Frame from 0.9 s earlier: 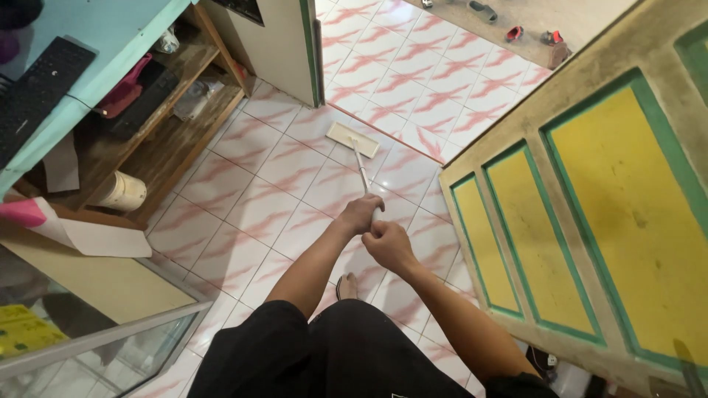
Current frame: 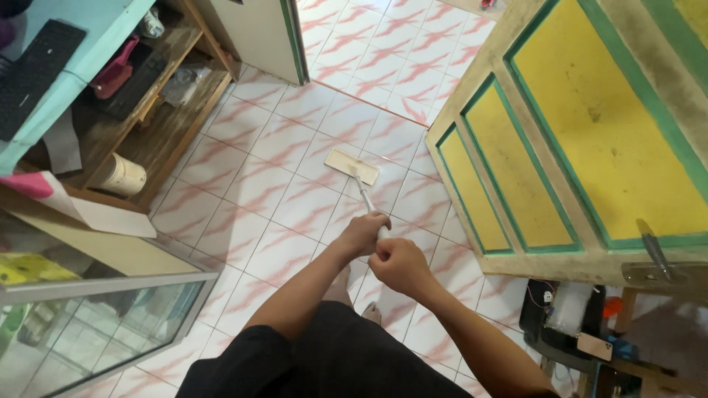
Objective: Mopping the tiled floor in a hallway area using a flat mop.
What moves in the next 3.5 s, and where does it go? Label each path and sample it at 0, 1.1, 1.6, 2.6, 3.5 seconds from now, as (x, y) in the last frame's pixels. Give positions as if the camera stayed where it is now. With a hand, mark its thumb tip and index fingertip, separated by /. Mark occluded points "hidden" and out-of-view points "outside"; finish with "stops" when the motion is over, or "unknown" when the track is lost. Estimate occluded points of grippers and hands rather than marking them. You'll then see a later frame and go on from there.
flat mop with white handle: (363, 190) (349, 153) (317, 282) (232, 306) (203, 340)
left hand: (388, 244)/(387, 227) (367, 192)/(371, 181) (345, 334)/(346, 311) (266, 354)/(268, 336) (232, 376)/(236, 355)
right hand: (375, 257)/(389, 265) (346, 198)/(358, 203) (317, 382)/(331, 386) outside outside

